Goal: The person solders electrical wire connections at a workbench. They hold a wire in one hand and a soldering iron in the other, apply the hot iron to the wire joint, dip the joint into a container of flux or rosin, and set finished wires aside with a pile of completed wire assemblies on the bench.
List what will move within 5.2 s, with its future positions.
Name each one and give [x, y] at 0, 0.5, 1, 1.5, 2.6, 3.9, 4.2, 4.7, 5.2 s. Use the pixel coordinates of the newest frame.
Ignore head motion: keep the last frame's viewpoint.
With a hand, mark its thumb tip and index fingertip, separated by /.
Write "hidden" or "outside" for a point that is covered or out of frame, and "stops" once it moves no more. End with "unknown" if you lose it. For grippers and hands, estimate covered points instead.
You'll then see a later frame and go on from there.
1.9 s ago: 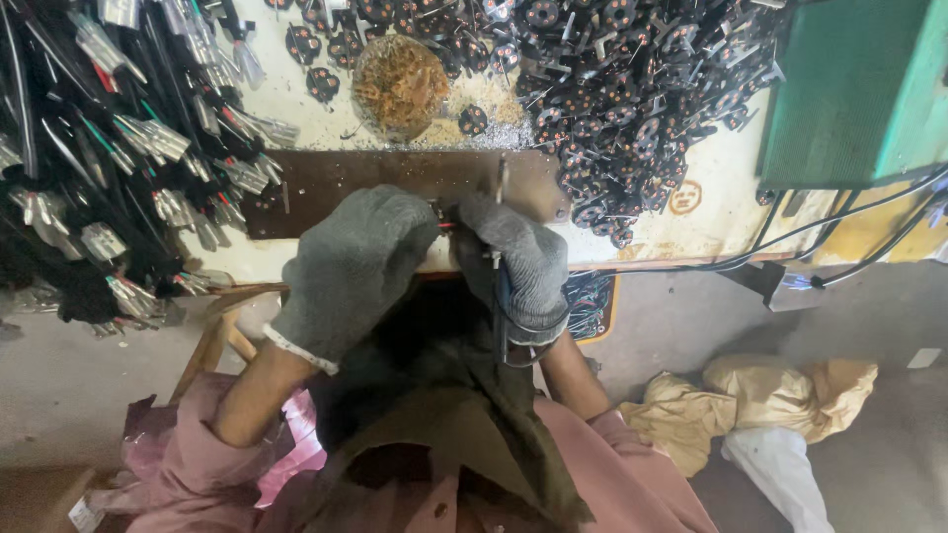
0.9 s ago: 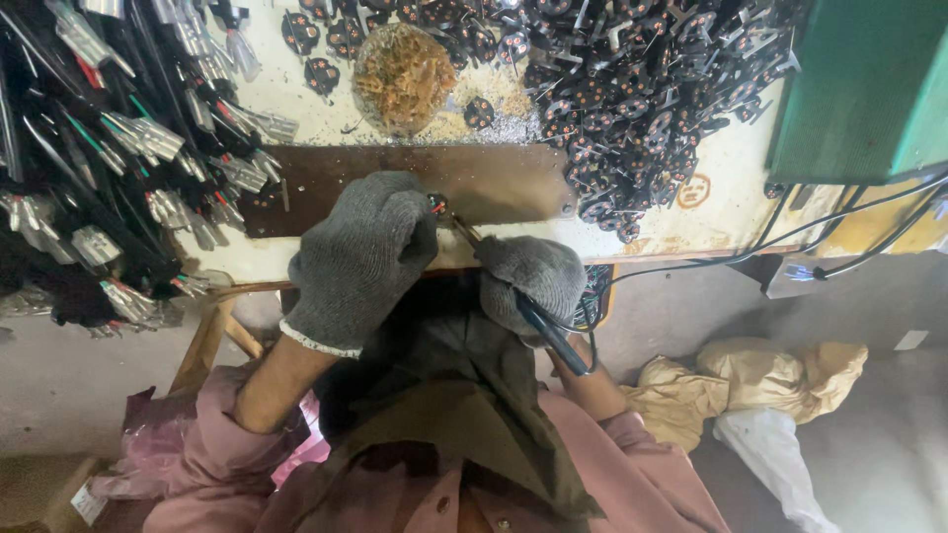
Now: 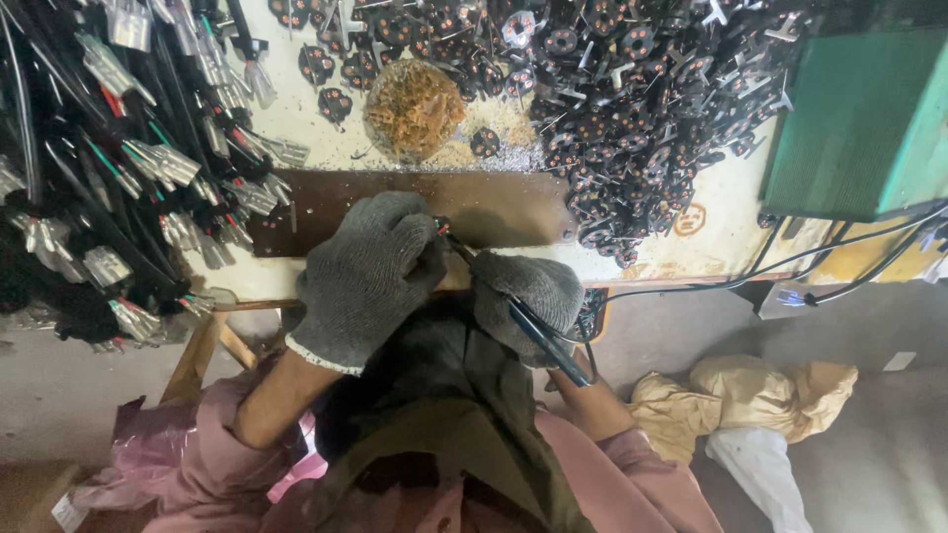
soldering iron: [521, 312] [506, 330] [507, 331] [560, 303] [576, 369] [544, 261] [546, 250] [621, 267] [532, 299]
black cable with round connector: [440, 230] [438, 237] [438, 247] [401, 235] [415, 240] hidden hidden hidden hidden
black cable with red and green wires: hidden hidden hidden hidden hidden hidden hidden [464, 293] [404, 262]
left hand: [431, 249]/[426, 233] [431, 265]/[427, 238] [432, 280]/[428, 250] [396, 252]/[387, 240] [412, 254]/[404, 253] outside outside [403, 352]/[420, 303] [393, 280]/[392, 268]
right hand: [478, 295]/[476, 272] [461, 308]/[467, 288] [456, 310]/[467, 298] [506, 255]/[519, 230] [517, 279]/[527, 257] [506, 212]/[518, 191] [504, 213]/[519, 194] [561, 228]/[573, 210] [505, 251]/[506, 248]

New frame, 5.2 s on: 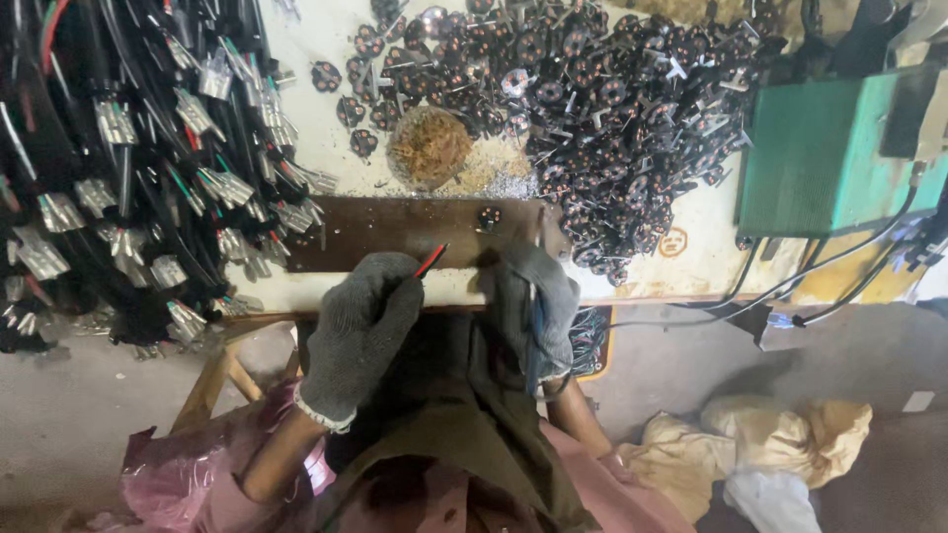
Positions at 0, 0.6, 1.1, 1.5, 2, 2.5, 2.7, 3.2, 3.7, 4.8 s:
soldering iron: [536, 311] [530, 323] [528, 319] [511, 325] [545, 332] [536, 323] [540, 319] [521, 294] [508, 292] [525, 331]
black cable with red and green wires: [419, 271] [429, 288] [449, 291] [436, 300] [457, 310] [454, 303] [458, 301] [430, 166] [443, 255] [458, 257]
small round black connector: [487, 219] [487, 219] [487, 219] [487, 219] [487, 219] [487, 219] [487, 219] [482, 223] [453, 236] [457, 237]
left hand: [409, 287]/[408, 277] [423, 299]/[418, 292] [439, 327]/[437, 297] [427, 305]/[426, 297] [444, 328]/[447, 305] [435, 320]/[437, 301] [447, 314]/[449, 303] [441, 171]/[425, 166] [434, 266]/[431, 255] [462, 278]/[451, 259]
right hand: [510, 267]/[510, 264] [462, 292]/[475, 281] [464, 295]/[486, 273] [458, 316]/[469, 278] [482, 307]/[493, 284] [474, 310]/[487, 282] [481, 304]/[490, 273] [476, 241]/[498, 222] [470, 275]/[485, 252] [495, 315]/[499, 300]

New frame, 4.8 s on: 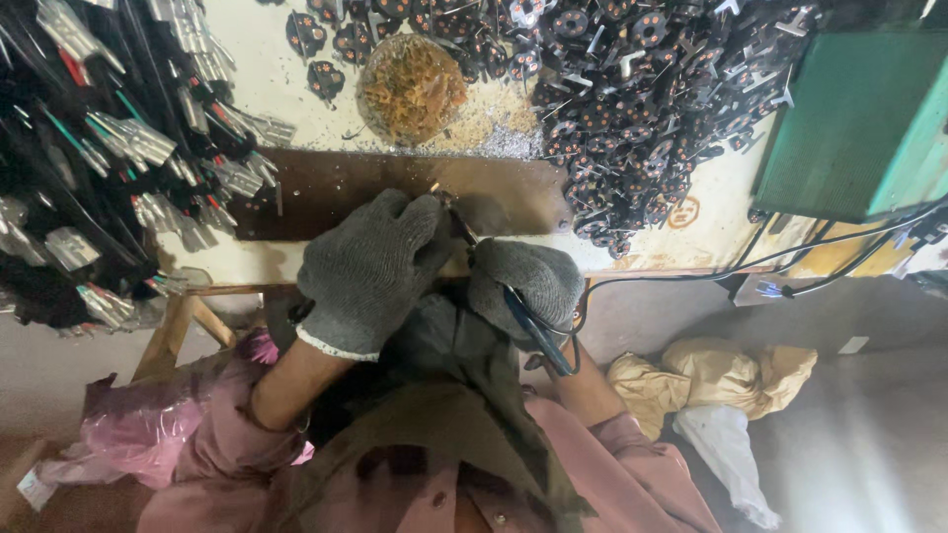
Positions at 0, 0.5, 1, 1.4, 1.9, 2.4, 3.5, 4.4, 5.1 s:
soldering iron: [512, 298] [520, 295] [518, 294] [511, 290] [535, 268] [477, 259] [511, 282] [528, 287] [508, 277]
black cable with red and green wires: [441, 216] [443, 214] [441, 215] [440, 215] [424, 224] [425, 222] [410, 246] [431, 243] [411, 244]
small round black connector: [443, 200] [443, 199] [442, 203] [441, 202] [431, 213] [434, 207] [425, 211] [426, 214] [395, 203]
left hand: [445, 241]/[433, 220] [443, 232]/[432, 208] [444, 243]/[431, 219] [437, 229]/[429, 213] [423, 236]/[413, 230] [438, 239]/[415, 224] [417, 268]/[411, 232] [439, 248]/[438, 238] [406, 255]/[401, 242]
right hand: [480, 278]/[485, 263] [480, 275]/[488, 260] [497, 260]/[490, 255] [487, 268]/[479, 243] [511, 239]/[515, 208] [458, 223]/[464, 191] [449, 249]/[462, 231] [467, 250]/[475, 231] [459, 238]/[477, 218]

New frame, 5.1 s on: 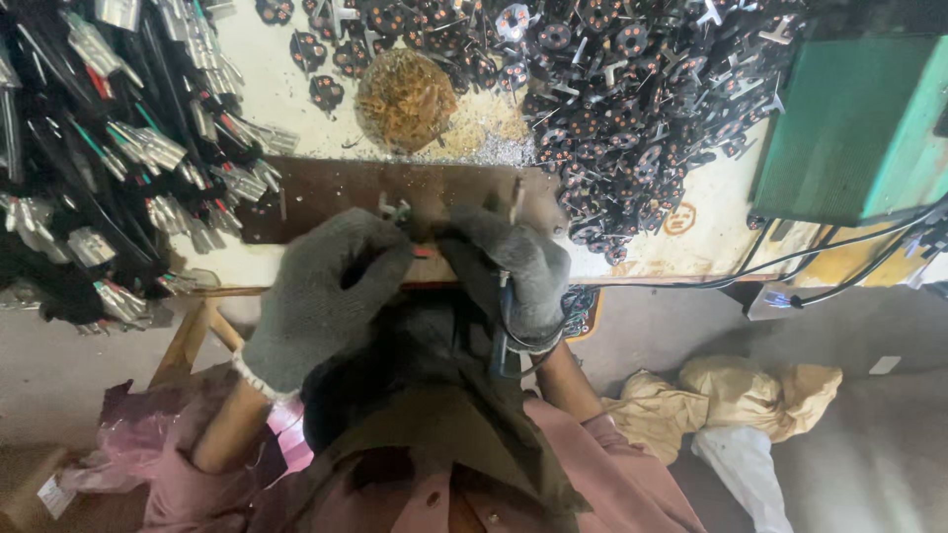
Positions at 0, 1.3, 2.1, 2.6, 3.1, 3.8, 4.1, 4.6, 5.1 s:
soldering iron: [504, 281] [527, 308] [503, 315] [488, 317] [496, 314] [559, 261] [530, 273] [507, 265] [516, 270]
black cable with red and green wires: [410, 249] [431, 229] [430, 228] [431, 226] [430, 230] [392, 211] stops
small round black connector: [396, 210] [436, 218] [434, 220] [437, 221] [434, 224] [398, 208] stops
left hand: [405, 260]/[401, 247] [421, 232]/[414, 225] [425, 249]/[420, 228] [428, 246]/[420, 228] [430, 251]/[422, 226] [391, 230]/[380, 219] [391, 226]/[381, 215] [381, 210]/[380, 215] [381, 210]/[379, 215]
right hand: [456, 244]/[473, 223] [477, 265]/[487, 236] [462, 283]/[469, 274] [465, 290]/[455, 279] [450, 294]/[466, 271] [568, 198]/[569, 166] [505, 202]/[512, 178] [499, 213]/[494, 183] [493, 225]/[497, 193]

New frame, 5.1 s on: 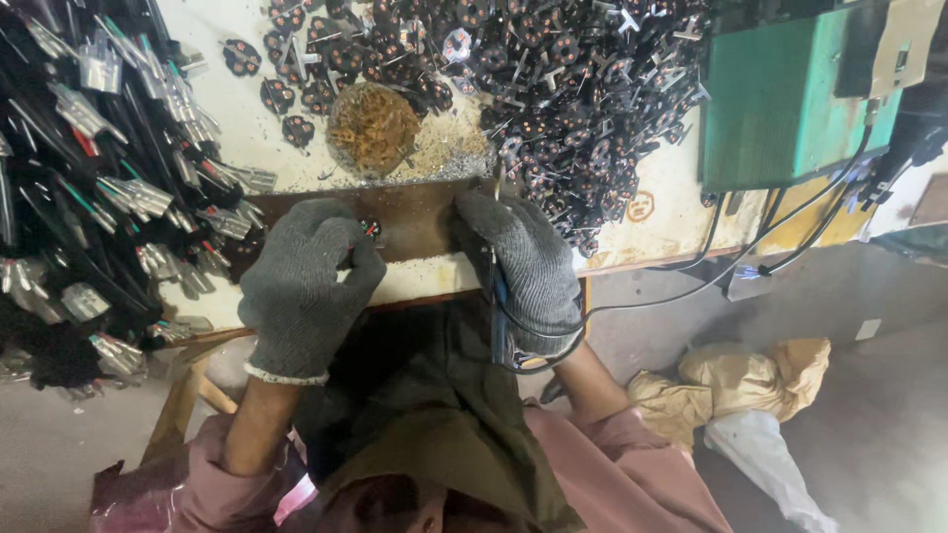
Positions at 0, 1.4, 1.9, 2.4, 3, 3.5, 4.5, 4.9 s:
soldering iron: [495, 274] [526, 262] [514, 263] [535, 293] [501, 277] [501, 279] [495, 287] [506, 288]
black cable with red and green wires: hidden hidden hidden [400, 281] [400, 253] [413, 267] [417, 282] [423, 286]
left hand: [360, 236]/[358, 240] [377, 150]/[313, 78] [226, 307]/[220, 249] [386, 296]/[385, 278] [386, 271]/[382, 262] [398, 282]/[394, 265] [396, 301]/[399, 294] [403, 302]/[403, 293]
right hand: [467, 236]/[466, 205] [483, 220]/[499, 194] [488, 238]/[482, 210] [461, 290]/[472, 267] [452, 260]/[449, 262] [433, 272]/[457, 235] [423, 294]/[445, 253] [428, 291]/[447, 265]

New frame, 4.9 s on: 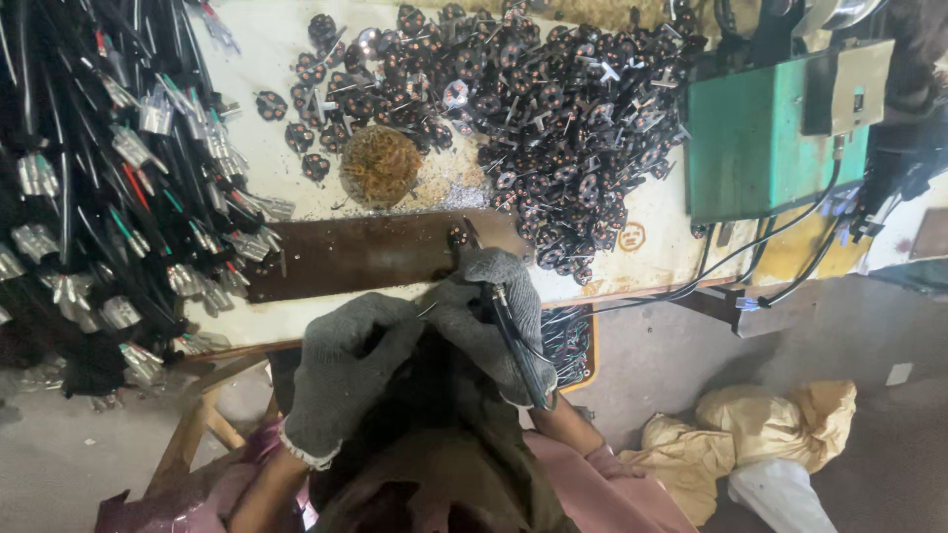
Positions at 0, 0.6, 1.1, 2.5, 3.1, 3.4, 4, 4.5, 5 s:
soldering iron: [504, 314] [494, 299] [463, 307] [494, 339] [496, 336] [494, 339] [543, 336] [493, 292] [496, 321]
black cable with red and green wires: [425, 311] [362, 202] [398, 272] [421, 266] [422, 268] [422, 267] [415, 268] [408, 269] [398, 293]
small round black connector: [458, 235] [455, 241] [419, 260] stops
left hand: [407, 326]/[407, 318] [376, 197]/[362, 196] [387, 282]/[386, 264] [419, 280]/[411, 272] [417, 283]/[413, 275] [417, 286]/[413, 273] [411, 276]/[407, 275] [411, 277]/[400, 269] [401, 305]/[391, 277]
right hand: [430, 316]/[448, 291] [453, 267]/[479, 241] [421, 286]/[443, 253] [460, 317]/[463, 310] [457, 310]/[460, 308] [455, 321]/[455, 300] [529, 307]/[510, 303] [440, 271]/[449, 243] [434, 302]/[450, 283]

